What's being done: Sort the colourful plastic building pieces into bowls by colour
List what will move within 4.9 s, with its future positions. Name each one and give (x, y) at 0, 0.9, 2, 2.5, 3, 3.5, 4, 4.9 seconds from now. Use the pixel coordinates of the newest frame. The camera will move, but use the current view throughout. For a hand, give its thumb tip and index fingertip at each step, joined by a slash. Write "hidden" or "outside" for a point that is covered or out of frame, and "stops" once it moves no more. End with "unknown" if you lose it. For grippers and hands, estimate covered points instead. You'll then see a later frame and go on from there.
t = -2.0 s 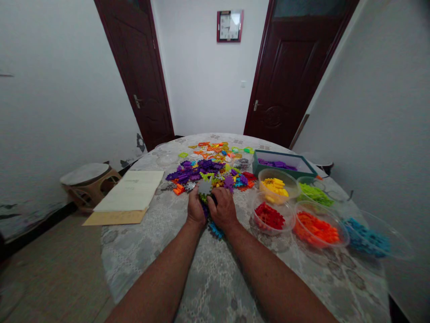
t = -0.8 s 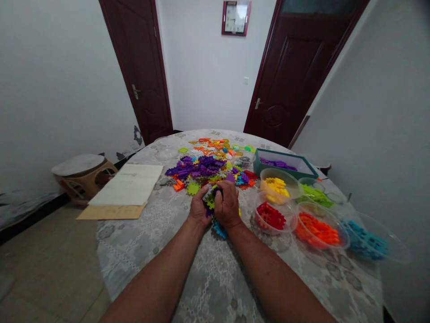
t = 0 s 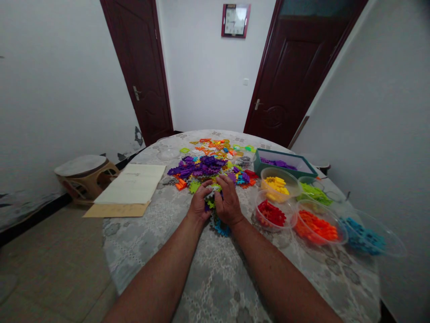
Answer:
bunch of mixed building pieces: (212, 196) (201, 189) (207, 189) (207, 189) (207, 188) stops
yellow building block: hidden (218, 214) (261, 180) hidden hidden hidden hidden hidden
yellow building block: hidden hidden (233, 210) (233, 210) (231, 210) (280, 175) hidden hidden
yellow square frame piece: hidden hidden (231, 201) (231, 201) (231, 201) (231, 201) (228, 199) (275, 183)
left hand: (213, 189)/(211, 182) (198, 183)/(194, 176) (202, 183)/(201, 175) (203, 183)/(202, 175) stops
right hand: (218, 193)/(214, 179) (222, 192)/(218, 189) (259, 184)/(256, 172) (257, 186)/(252, 179) (237, 214)/(230, 206) (287, 179)/(282, 166) (233, 208)/(232, 193) (276, 184)/(274, 174)

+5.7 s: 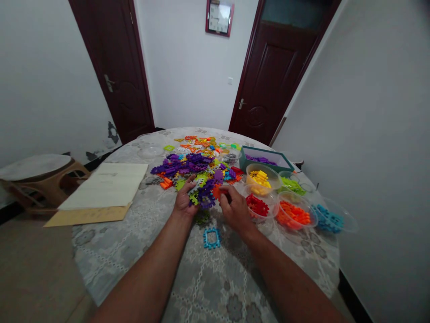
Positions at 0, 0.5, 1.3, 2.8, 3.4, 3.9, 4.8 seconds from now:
right hand: (223, 196)/(218, 190) (226, 191)/(223, 182) (311, 196)/(306, 189) (218, 211)/(214, 203) (245, 174)/(238, 170) (220, 214)/(212, 201) (239, 187)/(233, 183)

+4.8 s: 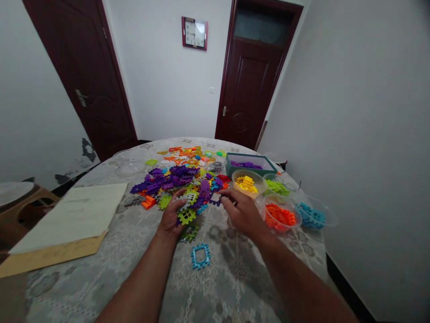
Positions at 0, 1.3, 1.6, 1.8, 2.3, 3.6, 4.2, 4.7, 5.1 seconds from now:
bunch of mixed building pieces: (190, 204) (192, 212) (191, 210) (189, 210) (189, 208) (188, 204) (196, 210) (199, 217) (197, 215)
purple solid square piece: hidden (202, 208) (206, 208) (216, 208) hidden hidden hidden hidden hidden
green window piece: (187, 215) (189, 222) (189, 220) (188, 219) (188, 218) (220, 193) hidden hidden hidden
green window piece: (191, 197) (196, 201) (195, 198) (194, 198) (193, 196) (194, 195) (205, 201) (209, 205) (227, 195)
grey square piece: hidden hidden hidden hidden hidden (185, 204) (194, 206) (200, 213) (196, 210)
left hand: (188, 200)/(185, 190) (190, 205)/(188, 192) (189, 204)/(186, 192) (189, 203)/(185, 192) (188, 202)/(185, 192) (189, 201)/(185, 191) (200, 205)/(197, 192) (205, 208)/(204, 195) (203, 204)/(201, 198)
right hand: (223, 198)/(217, 195) (208, 214)/(199, 210) (213, 208)/(210, 201) (221, 202)/(217, 198) unknown

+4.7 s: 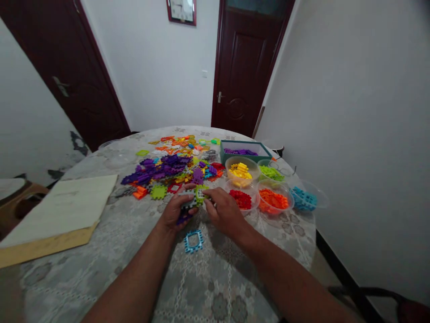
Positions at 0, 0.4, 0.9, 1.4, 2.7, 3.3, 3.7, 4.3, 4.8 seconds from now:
green window piece: (200, 193) (217, 183) (263, 168) hidden hidden hidden hidden hidden hidden
grey square piece: (191, 202) (187, 198) (188, 197) (190, 198) (214, 208) (238, 182) (216, 160) hidden hidden
green square frame piece: hidden hidden hidden hidden (191, 200) (192, 197) (190, 196) (188, 194) (196, 189)
left hand: (195, 197)/(195, 184) (193, 193)/(192, 186) (186, 183)/(196, 186) (185, 183)/(199, 190) (191, 189)/(195, 189) (191, 195)/(193, 185) (188, 189)/(190, 184) (186, 187)/(189, 184) (194, 191)/(196, 187)
right hand: (206, 200)/(201, 193) (224, 186)/(218, 183) (263, 171)/(261, 164) (200, 208)/(194, 198) (219, 198)/(215, 201) (243, 176)/(240, 179) (222, 157)/(219, 158) (202, 181)/(198, 176) (200, 192)/(194, 184)

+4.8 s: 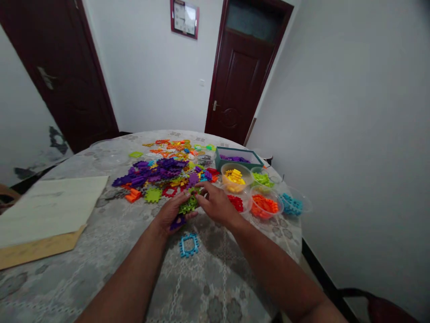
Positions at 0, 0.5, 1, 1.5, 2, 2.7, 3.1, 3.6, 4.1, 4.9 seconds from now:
green square frame piece: (195, 193) (259, 168) hidden hidden hidden hidden hidden hidden hidden hidden
green toothed piece: hidden (188, 204) (191, 203) (193, 203) (245, 175) hidden hidden hidden hidden hidden
dark purple flat piece: (177, 223) (178, 221) (178, 223) (180, 225) (178, 221) (180, 219) (179, 219) (199, 207) (245, 183) hidden
green window piece: hidden hidden hidden (188, 210) (186, 206) (183, 203) (182, 201) (179, 199) (183, 193) (190, 198)
left hand: (193, 195)/(194, 191) (186, 198)/(195, 190) (190, 194)/(197, 193) (193, 194)/(197, 197) (186, 186)/(189, 195) (175, 185)/(186, 192) (168, 185)/(183, 190) (174, 191)/(181, 187) (179, 189)/(185, 185) (186, 190)/(194, 186)
right hand: (198, 196)/(193, 188) (261, 169)/(262, 162) (219, 198)/(213, 190) (196, 213)/(195, 210) (243, 179)/(240, 177) (216, 204)/(211, 199) (184, 225)/(180, 220) (204, 210)/(201, 211) (248, 188)/(244, 188) (218, 186)/(212, 184)

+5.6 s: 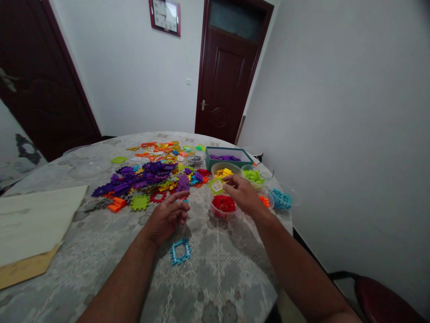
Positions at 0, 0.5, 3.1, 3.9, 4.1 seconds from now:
cluster of purple, blue and red pieces: (191, 179) (191, 179) (186, 190) (182, 211) (180, 217)
left hand: (186, 203)/(188, 194) (167, 195)/(170, 190) (182, 230)/(167, 205) (182, 229)/(164, 204) (180, 228)/(163, 202)
right hand: (226, 186)/(222, 181) (260, 172)/(257, 168) (182, 179)/(185, 174) unknown

